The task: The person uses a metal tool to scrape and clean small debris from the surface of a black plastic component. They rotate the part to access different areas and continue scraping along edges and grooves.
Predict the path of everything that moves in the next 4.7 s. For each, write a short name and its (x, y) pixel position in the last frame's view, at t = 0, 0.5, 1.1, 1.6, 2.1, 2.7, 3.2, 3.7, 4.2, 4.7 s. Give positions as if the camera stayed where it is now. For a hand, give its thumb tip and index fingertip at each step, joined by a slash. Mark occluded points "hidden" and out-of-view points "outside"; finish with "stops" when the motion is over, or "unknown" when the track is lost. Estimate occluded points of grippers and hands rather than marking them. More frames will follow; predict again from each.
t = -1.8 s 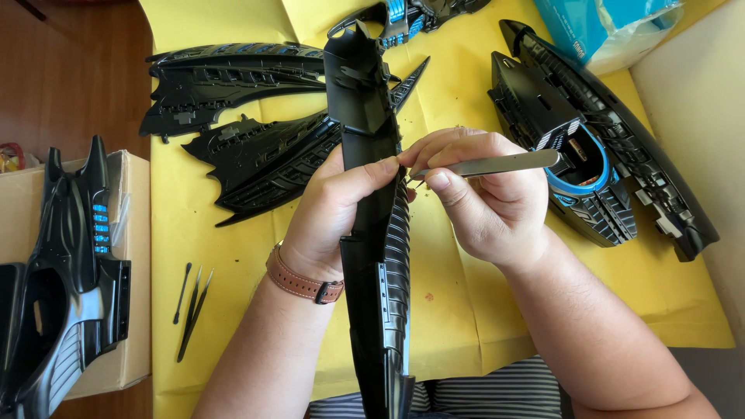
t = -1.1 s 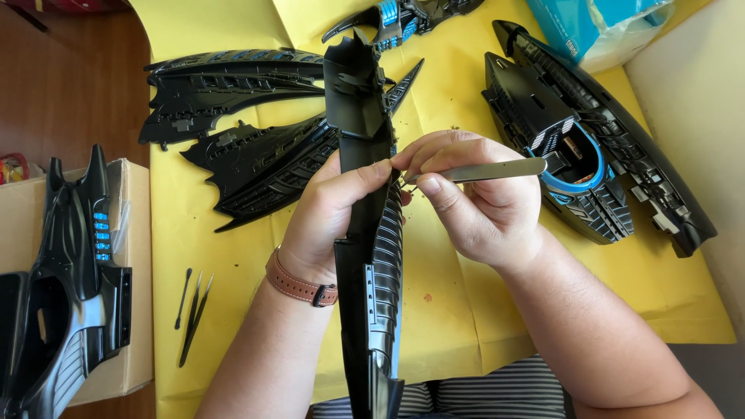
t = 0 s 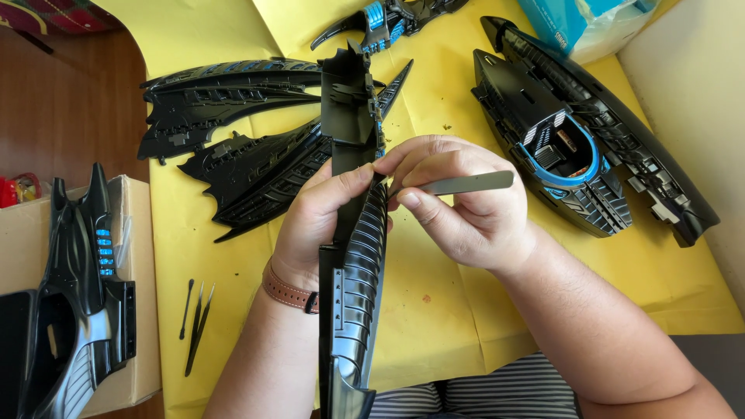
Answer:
long black ribbed plastic shell: (355, 233) (352, 233) (355, 232) (363, 232) (365, 233) (359, 233) (355, 233) (355, 235) (338, 224) (321, 217)
silver curved metal tweezers: (451, 185) (442, 193) (465, 170) (455, 177) (455, 178) (454, 188) (443, 200) (439, 193) (501, 110) (460, 158)
left hand: (370, 165)/(382, 163) (367, 164)/(379, 165) (373, 165)/(387, 163) (378, 166)/(391, 159) (381, 165)/(395, 166) (377, 168)/(392, 162) (372, 165)/(381, 166) (377, 170)/(387, 164) (349, 166)/(381, 130) (316, 151)/(354, 111)
right hand: (408, 196)/(407, 188) (401, 204)/(404, 197) (423, 183)/(418, 174) (411, 185)/(412, 173) (413, 185)/(412, 181) (413, 195)/(415, 186) (404, 205)/(411, 200) (404, 201)/(415, 203) (471, 121)/(456, 122) (435, 173)/(424, 159)

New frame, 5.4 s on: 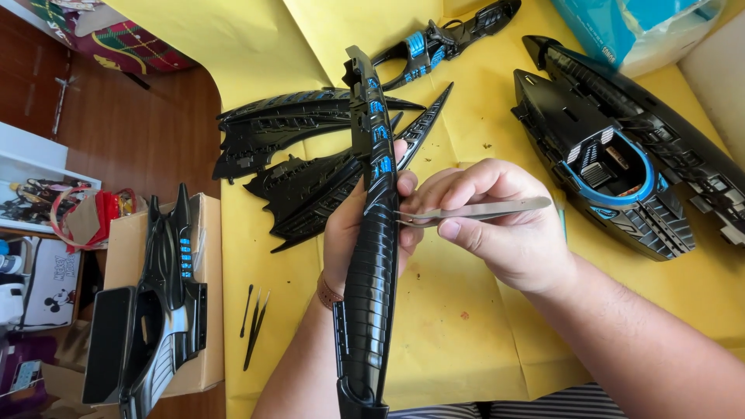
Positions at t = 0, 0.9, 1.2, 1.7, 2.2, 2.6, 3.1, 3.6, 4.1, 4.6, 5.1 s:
long black ribbed plastic shell: (374, 239) (379, 241) (376, 241) (376, 240) (379, 240) (376, 240) (376, 242) (378, 242) (380, 241) (383, 241) (388, 242)
silver curved metal tweezers: (475, 211) (472, 207) (471, 206) (474, 202) (473, 201) (473, 202) (473, 199) stops
left hand: (374, 171)/(405, 143) (380, 172)/(406, 153) (379, 172)/(406, 150) (379, 171)/(410, 151) (386, 174)/(411, 153) (380, 171)/(412, 152) (385, 173)/(415, 153) (387, 174)/(417, 155) (397, 184)/(418, 153) (408, 191)/(420, 155) (405, 186)/(419, 156)
right hand: (443, 227)/(454, 210) (436, 220)/(450, 209) (434, 218)/(448, 209) (440, 216)/(453, 202) (436, 215)/(452, 202) (436, 213)/(452, 202) (441, 215)/(454, 201) stops

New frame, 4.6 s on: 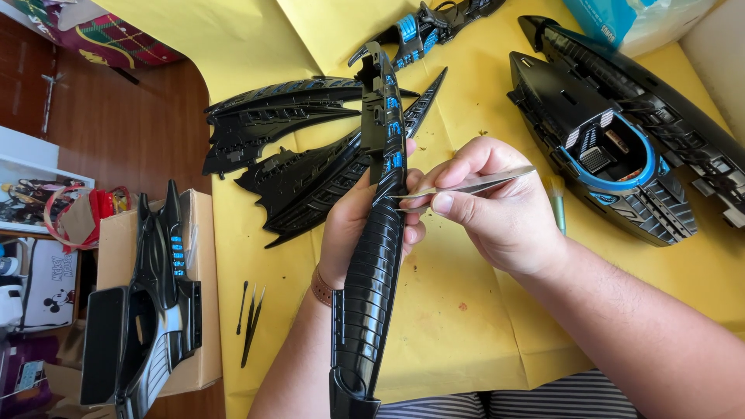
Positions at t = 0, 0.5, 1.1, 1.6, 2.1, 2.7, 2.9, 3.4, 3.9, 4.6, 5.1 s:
long black ribbed plastic shell: (377, 235) (383, 235) (400, 243) (400, 241) (399, 243) (395, 245) (395, 244) (388, 245) (383, 244) (376, 201) (345, 163)
silver curved metal tweezers: (467, 186) (468, 186) (483, 164) (473, 166) (472, 167) (475, 169) (476, 171) (476, 179) (476, 186) (516, 144) (466, 160)
left hand: (401, 183)/(413, 144) (398, 177)/(412, 146) (405, 185)/(418, 169) (402, 190)/(411, 172) (403, 192)/(412, 174) (405, 194)/(414, 174) (409, 191)/(413, 177) (412, 195)/(417, 179) (411, 196)/(421, 184) (387, 178)/(393, 169) (351, 160)/(354, 141)
right hand: (439, 204)/(452, 188) (435, 204)/(449, 188) (454, 181)/(463, 168) (447, 182)/(454, 170) (447, 182)/(455, 175) (448, 187)/(459, 177) (448, 190)/(459, 181) (448, 200)/(459, 188) (444, 211)/(461, 196) (526, 128)/(484, 132) (420, 183)/(434, 136)

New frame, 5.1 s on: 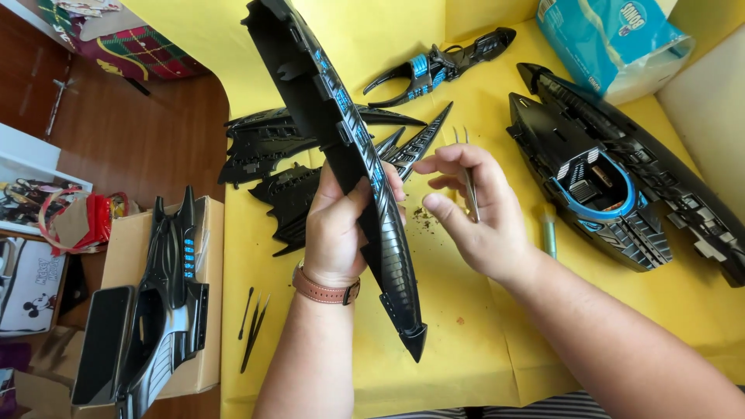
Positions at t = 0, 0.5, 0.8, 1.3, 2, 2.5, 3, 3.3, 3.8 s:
long black ribbed plastic shell: (364, 177) (373, 203) (380, 213) (399, 245) stops
silver curved metal tweezers: (470, 182) (506, 185) (485, 173) (469, 184) (478, 186) (474, 189) (474, 190) (475, 190) (478, 180)
left hand: (370, 174)/(373, 159) (374, 184)/(378, 150) (372, 178)/(387, 165) (406, 184)/(420, 186) (407, 186)/(410, 193) (408, 185)/(409, 190) (410, 186)/(410, 195) (411, 185)/(413, 197) (406, 197)/(413, 191)
right hand: (429, 199)/(443, 159) (541, 156)/(465, 155) (483, 178)/(469, 165) (467, 189)/(454, 181) (468, 184)/(463, 180) (463, 188)/(459, 185) (460, 189)/(457, 185) (461, 188)/(460, 185) (470, 184)/(466, 180)

